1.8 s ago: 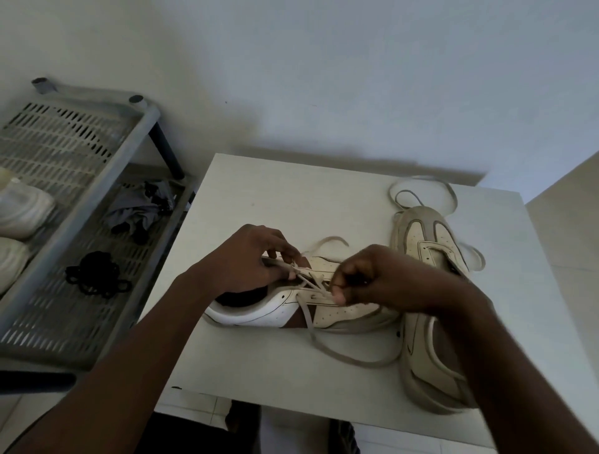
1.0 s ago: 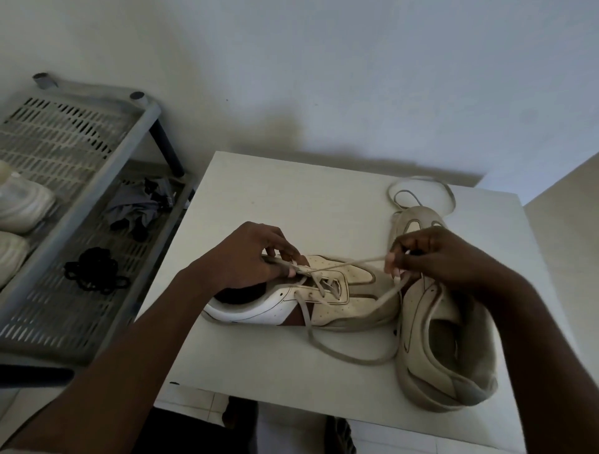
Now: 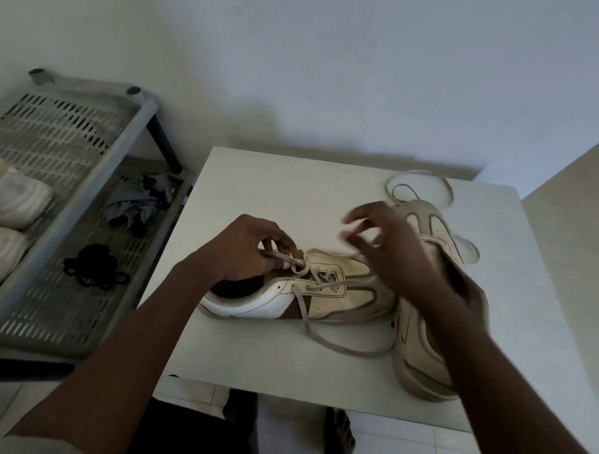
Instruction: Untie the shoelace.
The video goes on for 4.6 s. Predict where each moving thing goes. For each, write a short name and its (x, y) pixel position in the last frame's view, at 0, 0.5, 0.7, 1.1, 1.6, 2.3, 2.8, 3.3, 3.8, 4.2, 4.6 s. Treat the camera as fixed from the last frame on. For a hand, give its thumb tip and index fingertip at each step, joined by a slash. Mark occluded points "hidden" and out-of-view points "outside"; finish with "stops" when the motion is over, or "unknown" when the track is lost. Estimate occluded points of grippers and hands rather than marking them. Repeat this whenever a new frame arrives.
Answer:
beige flat shoelace: (318, 281) (317, 276) (333, 277) (300, 282) (313, 272) (306, 279) (319, 272) (310, 273) (307, 270) (325, 277) (318, 276)
left hand: (287, 267)/(298, 253) (286, 263)/(294, 249) (286, 267)/(295, 255) (286, 271)/(294, 262) (288, 269)/(286, 268) (310, 277)/(272, 274) (291, 276)/(279, 270) (290, 297)/(274, 284) (285, 294)/(274, 281) (282, 300)/(269, 286) (292, 291)/(293, 281)
right hand: (342, 235)/(343, 224) (326, 275)/(330, 274) (402, 207)/(407, 195) (299, 273)/(307, 268) (323, 258)/(322, 272) (316, 263)/(309, 263) (336, 258)/(326, 262) (323, 252)/(312, 255) (314, 266)/(303, 259) (367, 219)/(371, 209) (331, 245)/(329, 244)

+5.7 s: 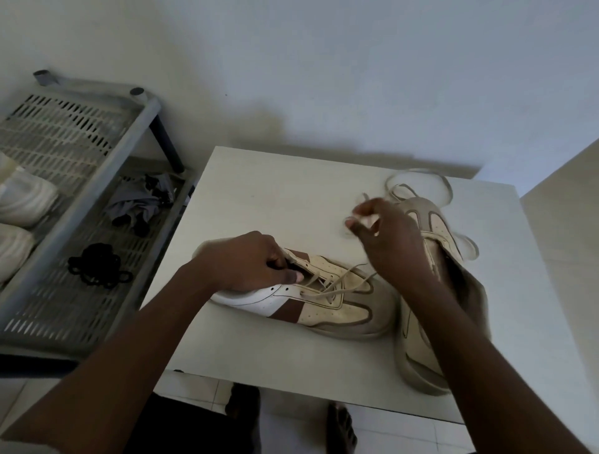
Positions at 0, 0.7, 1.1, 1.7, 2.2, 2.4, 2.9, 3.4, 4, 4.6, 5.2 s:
beige and white sneaker: (299, 294) (296, 294) (290, 288) (298, 290) (298, 293) (299, 289) (301, 293) (300, 292) (297, 292) (292, 289) (288, 286)
beige flat shoelace: (335, 283) (320, 278) (314, 275) (321, 274) (311, 278) (328, 269) (313, 282) (313, 276) (333, 277) (348, 225) (325, 275)
left hand: (302, 271)/(273, 286) (304, 264)/(313, 264) (298, 262)/(305, 261) (300, 291)/(297, 281) (299, 292)/(317, 271) (298, 293)/(295, 281) (301, 291)/(294, 281) (302, 292)/(294, 284) (308, 269)/(305, 271) (305, 254)/(314, 253) (296, 254)/(305, 253)
right hand: (345, 220)/(352, 210) (326, 283)/(332, 286) (314, 281)/(301, 265) (331, 249)/(325, 253) (317, 278)/(303, 269) (358, 218)/(353, 217) (311, 273)/(299, 265) (313, 270)/(293, 253) (348, 221)/(366, 195) (315, 289)/(322, 290) (311, 268)/(324, 280)

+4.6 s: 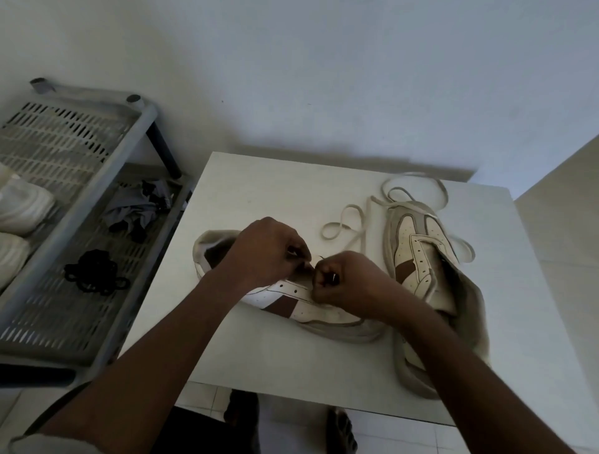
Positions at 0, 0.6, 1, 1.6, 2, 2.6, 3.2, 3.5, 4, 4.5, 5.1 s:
beige flat shoelace: (344, 230) (322, 280) (319, 272) (322, 285) (327, 297) (324, 285) (333, 298) (315, 285) (345, 278) (323, 278) (321, 285)
left hand: (303, 259)/(311, 258) (293, 259)/(303, 258) (294, 266)/(304, 265) (298, 271)/(304, 267) (296, 269)/(304, 266) (295, 271)/(306, 269) (293, 264)/(308, 265) (296, 256)/(307, 259) (296, 262)/(303, 260) (303, 296)/(307, 280) (300, 306)/(301, 294)
right hand: (313, 294)/(320, 295) (309, 274)/(322, 285) (294, 271)/(329, 288) (328, 258)/(351, 275) (310, 279)/(317, 286) (311, 284)/(304, 272) (305, 277)/(319, 274) (310, 280)/(311, 283) (359, 224)/(357, 203) (331, 255)/(321, 254) (325, 263)/(316, 261)

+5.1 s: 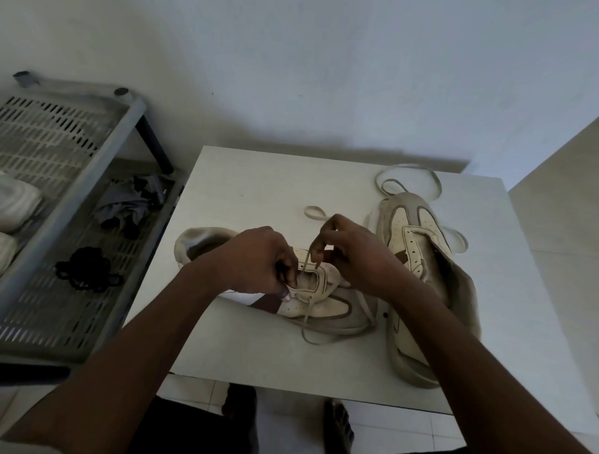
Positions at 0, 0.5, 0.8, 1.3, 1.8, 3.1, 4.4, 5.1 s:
beige flat shoelace: (313, 277) (319, 282) (321, 268) (329, 266) (313, 279) (319, 246) (322, 253) (324, 258)
left hand: (292, 299)/(293, 287) (291, 300)/(291, 288) (292, 297)/(291, 284) (291, 300)/(289, 288) (291, 301)/(288, 286) (294, 248)/(298, 245) (292, 243)/(287, 247) (292, 255)/(288, 257)
right hand: (317, 255)/(308, 254) (316, 263)/(312, 259) (329, 240)/(331, 205) (391, 193)/(389, 190) (317, 260)/(312, 261) (313, 267)/(322, 270) (338, 260)/(341, 269) (342, 254)/(355, 266)

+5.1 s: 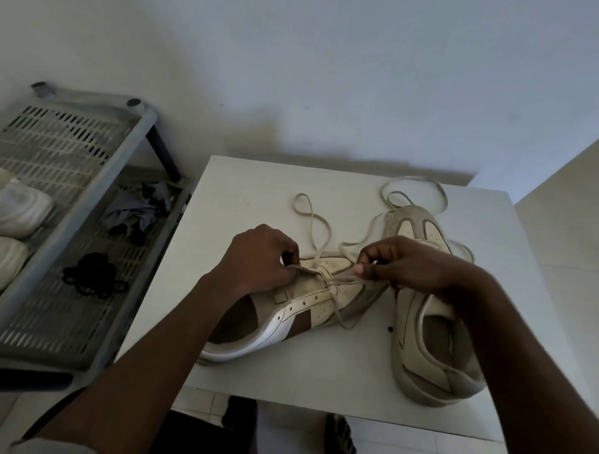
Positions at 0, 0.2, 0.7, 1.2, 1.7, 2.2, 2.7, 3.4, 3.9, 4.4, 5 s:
beige flat shoelace: (329, 271) (319, 259) (321, 264) (340, 280) (326, 278) (345, 274) (348, 268) (339, 287) (344, 290) (322, 278) (332, 297)
left hand: (298, 266)/(294, 269) (299, 269)/(296, 272) (299, 269)/(297, 271) (299, 274)/(297, 276) (301, 274)/(299, 276) (301, 278)/(298, 275) (318, 264)/(314, 265) (317, 282)/(323, 268) (315, 278)/(326, 274) (314, 284)/(319, 265) (309, 279)/(321, 259)
right hand: (348, 267)/(361, 280) (303, 277)/(325, 274) (319, 274)/(338, 275) (371, 278)/(379, 278) (314, 276)/(309, 279) (368, 202)/(384, 228) (378, 262)/(359, 221) (326, 268)/(335, 287) (364, 273)/(355, 258) (320, 285)/(328, 280) (316, 280)/(324, 268)

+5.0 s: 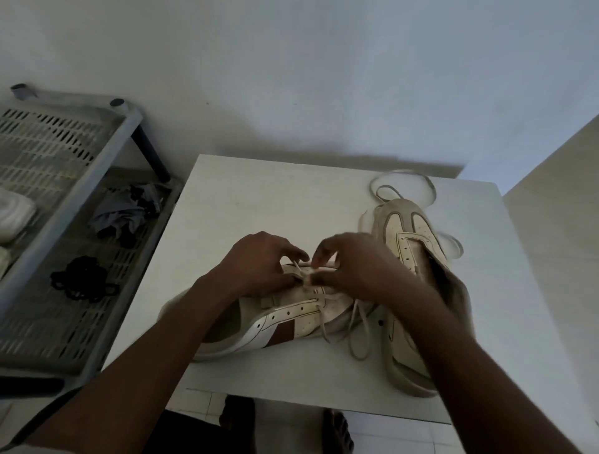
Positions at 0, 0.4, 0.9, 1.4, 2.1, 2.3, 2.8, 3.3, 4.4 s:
beige and white sneaker: (277, 313) (275, 307) (275, 311) (271, 302) (270, 308) (266, 307) stops
beige flat shoelace: (320, 292) (324, 289) (320, 308) (336, 284) (322, 287) (323, 276) (326, 265) (309, 277) (306, 273)
left hand: (299, 276)/(310, 256) (290, 267)/(306, 256) (296, 273)/(308, 265) (284, 260)/(296, 255) (302, 300)/(297, 278) (297, 305)/(292, 283) (300, 301)/(295, 283) (300, 302)/(289, 287) (298, 305)/(291, 290)
right hand: (304, 277)/(312, 264) (334, 299)/(338, 302) (297, 287)/(318, 274) (335, 239)/(341, 248) (321, 260)/(317, 267) (338, 226)/(330, 229) (322, 235)/(325, 203) (305, 281)/(290, 271) (305, 281)/(293, 269)

